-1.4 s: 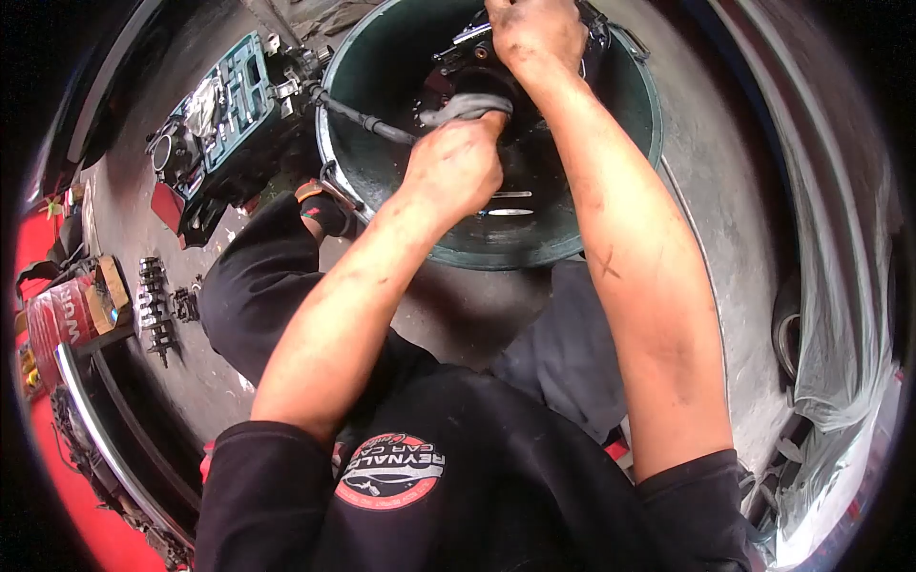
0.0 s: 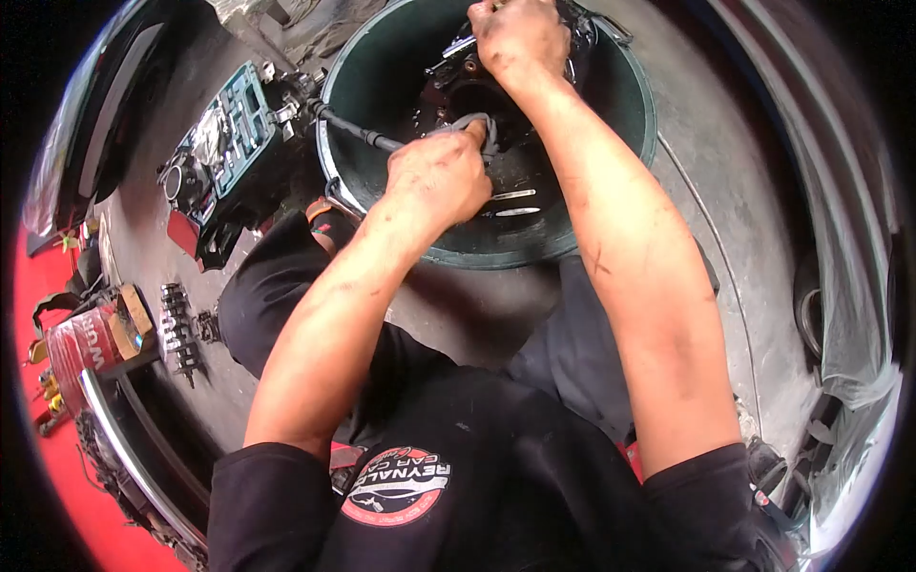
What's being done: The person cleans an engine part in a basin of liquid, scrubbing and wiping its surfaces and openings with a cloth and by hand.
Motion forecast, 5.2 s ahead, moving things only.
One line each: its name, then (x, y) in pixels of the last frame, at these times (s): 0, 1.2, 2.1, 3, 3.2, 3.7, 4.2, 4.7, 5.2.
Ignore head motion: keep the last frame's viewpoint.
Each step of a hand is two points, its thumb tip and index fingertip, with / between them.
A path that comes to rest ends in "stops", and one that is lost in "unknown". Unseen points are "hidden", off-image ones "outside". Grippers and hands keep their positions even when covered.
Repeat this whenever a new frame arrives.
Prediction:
black plastic intake manifold with hose: (490, 83) (486, 99) (496, 88) (481, 67) (472, 68) (483, 74) (499, 76) (511, 83) (508, 82)
grey cloth rag: (478, 132) hidden (487, 193) stops
left hand: (465, 157)/(475, 121) (469, 194)/(478, 125) (494, 194)/(495, 192) (512, 79)/(515, 76) (516, 86)/(513, 84) (523, 154)/(487, 103) (491, 143)/(489, 114) (438, 126)/(462, 98) (445, 129)/(461, 102)
right hand: (494, 2)/(509, 12) (484, 7)/(501, 15) outside (483, 2)/(508, 3) (478, 3)/(503, 7) (478, 7)/(505, 6) (485, 6)/outside (473, 8)/outside (473, 7)/outside

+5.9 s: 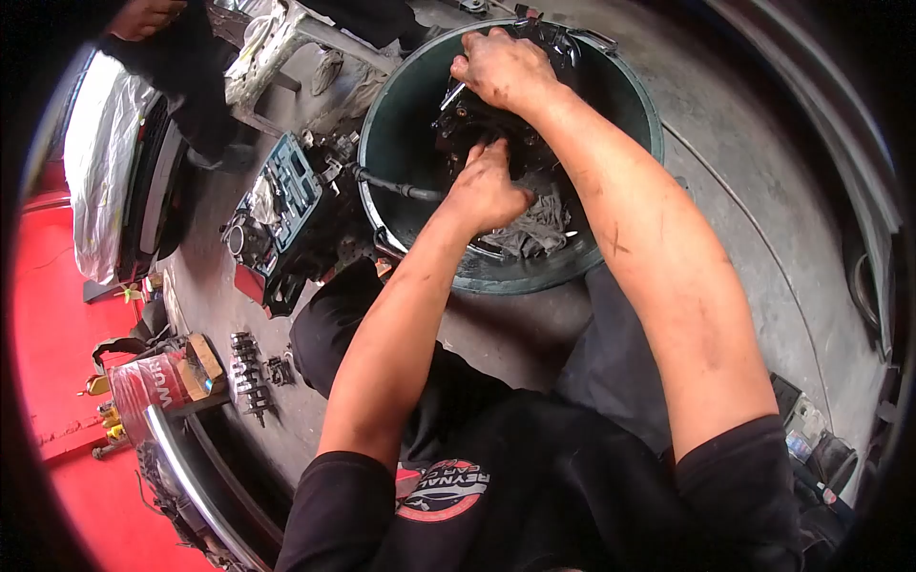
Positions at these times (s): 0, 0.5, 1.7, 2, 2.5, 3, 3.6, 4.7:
black plastic intake manifold with hose: (498, 126) (501, 114) (487, 111) (491, 122) (494, 123) (490, 123) (516, 134) (526, 124)
grey cloth rag: (532, 226) (532, 226) (532, 226) (532, 226) (543, 218) (513, 213) (496, 223) (485, 191)
left hand: (526, 200)/(493, 140) (531, 140)/(522, 131) (539, 157)/(518, 133) (528, 268)/(533, 233) (546, 240)/(526, 217) (478, 214)/(464, 204) (507, 242)/(483, 227) (479, 212)/(471, 189)
right hand: (457, 61)/(468, 44) (463, 63)/(476, 50) (455, 59)/(474, 48) (452, 62)/(474, 49) (457, 62)/(476, 47) (462, 66)/(478, 50) (488, 88)/(516, 60) (513, 41)/(529, 36)

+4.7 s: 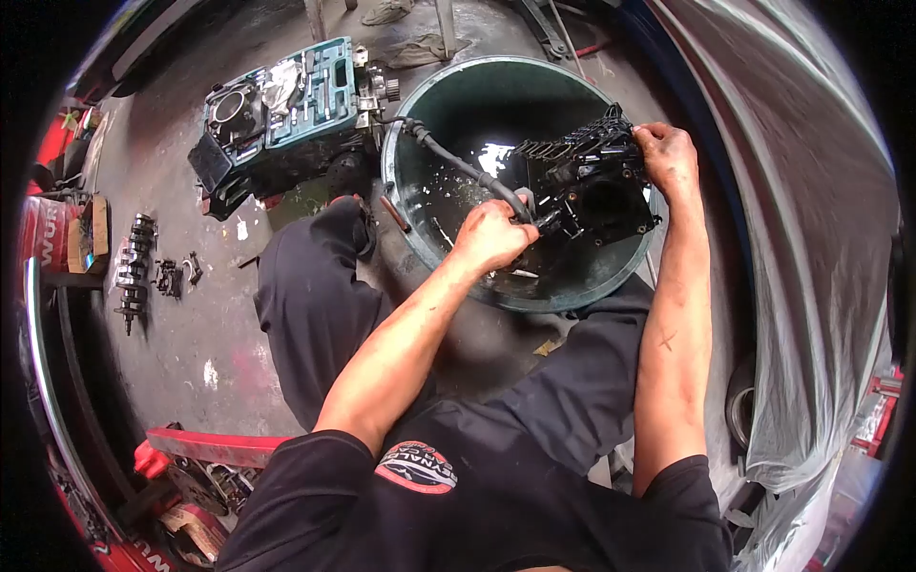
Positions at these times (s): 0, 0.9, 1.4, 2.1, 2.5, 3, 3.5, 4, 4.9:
black plastic intake manifold with hose: (594, 183) (576, 172) (567, 153) (534, 118) (527, 112) (514, 103) (502, 99) (511, 114) (511, 114)
grey cloth rag: (518, 209) (484, 192) (486, 199) (478, 220) (472, 219) (470, 223) (471, 223) (520, 231) (504, 240)
left hand: (531, 227)/(521, 202) (500, 141)/(489, 162) (501, 157)/(479, 170) (496, 245)/(484, 231) (496, 247)/(489, 233) (505, 251)/(495, 240) (498, 247)/(495, 237) (520, 207)/(510, 208) (498, 236)/(508, 209)
right hand: (636, 128)/(641, 130) (629, 112)/(636, 118) (606, 83)/(622, 96) (542, 29)/(567, 39) (524, 16)/(556, 24) (486, 3)/(521, 7) (466, 1)/outside (536, 188)/(509, 203) (505, 228)/(495, 233)

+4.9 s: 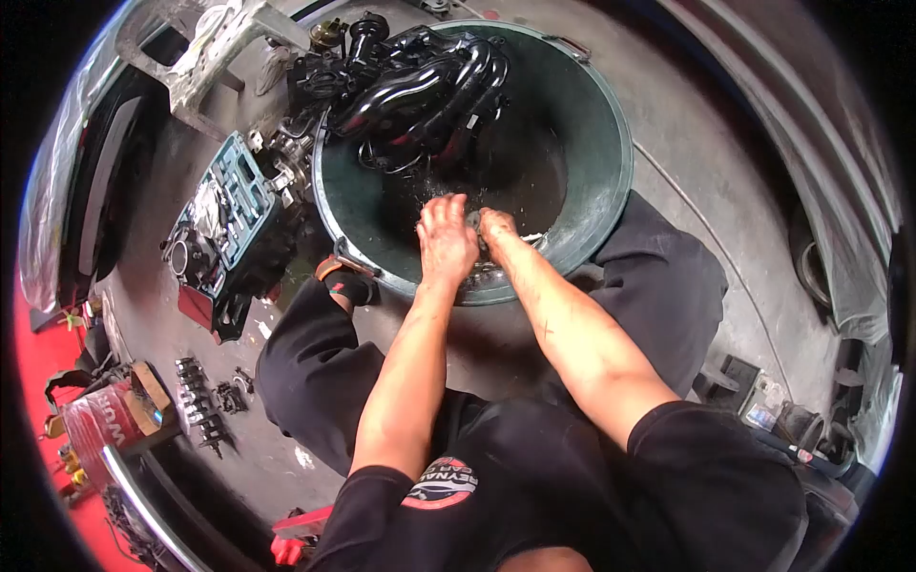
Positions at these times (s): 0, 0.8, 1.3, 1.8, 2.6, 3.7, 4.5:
black plastic intake manifold with hose: (412, 94) (412, 94) (412, 94) (412, 94) (412, 94) (387, 92) (446, 93)
grey cloth rag: (475, 229) (455, 232) (454, 241) (451, 217) (420, 163) (404, 172) (362, 191)
left hand: (465, 230)/(460, 198) (474, 241)/(458, 220) (466, 242)/(461, 239) (461, 225)/(450, 211) (424, 198)/(432, 189) (404, 158)/(413, 143) (377, 165)/(390, 178)
right hand: (476, 211)/(472, 220) (450, 214)/(455, 209) (435, 217)/(436, 206) (452, 185)/(471, 200) (403, 182)/(390, 168) (261, 81)/(290, 46) (369, 70)/(387, 34)

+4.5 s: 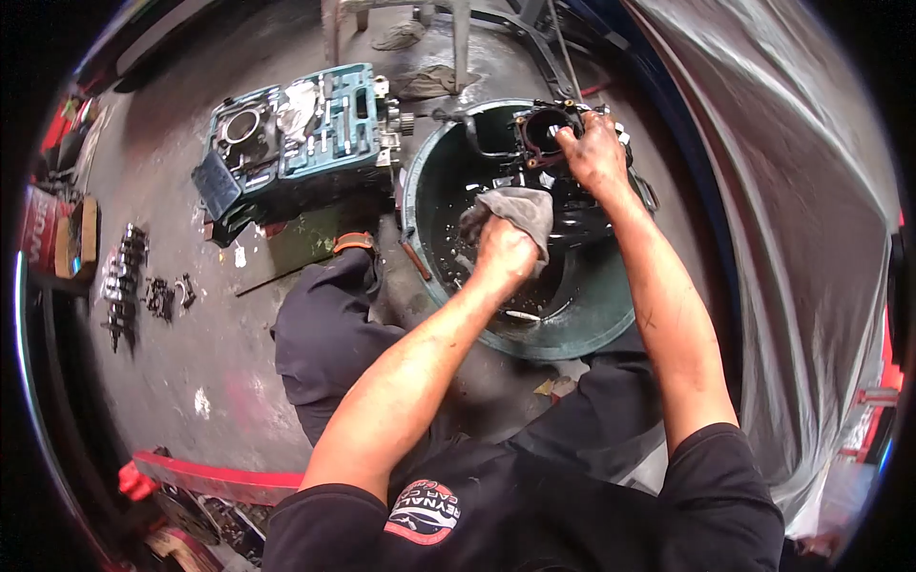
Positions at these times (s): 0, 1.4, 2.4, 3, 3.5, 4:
black plastic intake manifold with hose: (558, 174) (591, 225) (601, 249) (605, 250) (610, 255) (608, 246)
grey cloth rag: (512, 214) (546, 236) (616, 248) (583, 251) (608, 259) (590, 247)
left hand: (546, 208)/(537, 221) (559, 196)/(550, 175) (627, 239)/(628, 234) (563, 280)/(565, 269) (611, 240)/(617, 229) (576, 281)/(576, 269)
right hand: (561, 131)/(584, 116) (611, 164)/(627, 157) (626, 182)/(639, 175) (623, 190)/(635, 179) (630, 189)/(642, 182) (622, 192)/(634, 179)

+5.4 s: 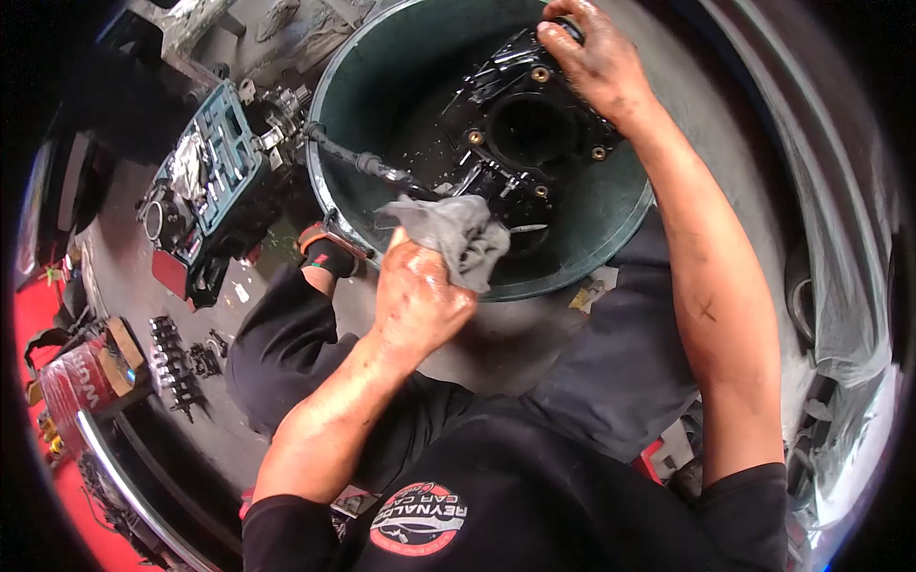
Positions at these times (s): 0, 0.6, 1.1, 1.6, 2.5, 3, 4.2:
black plastic intake manifold with hose: (527, 122) (518, 109) (519, 115) (514, 117) (509, 124) (531, 136) (517, 172)
grey cloth rag: (458, 233) (476, 239) (472, 236) (479, 155) (505, 175) (501, 231) (485, 250)
left hand: (464, 260)/(475, 225) (486, 284)/(492, 248) (473, 280)/(461, 273) (482, 207)/(464, 180) (487, 211)/(487, 171) (478, 272)/(488, 249) (484, 260)/(490, 182)
right hand: (548, 26)/(557, 14) (540, 14)/(548, 5) (545, 21)/(555, 12) (533, 24)/(545, 17) (517, 26)/(527, 16) (550, 34)/(556, 27) (519, 57)/(526, 38)

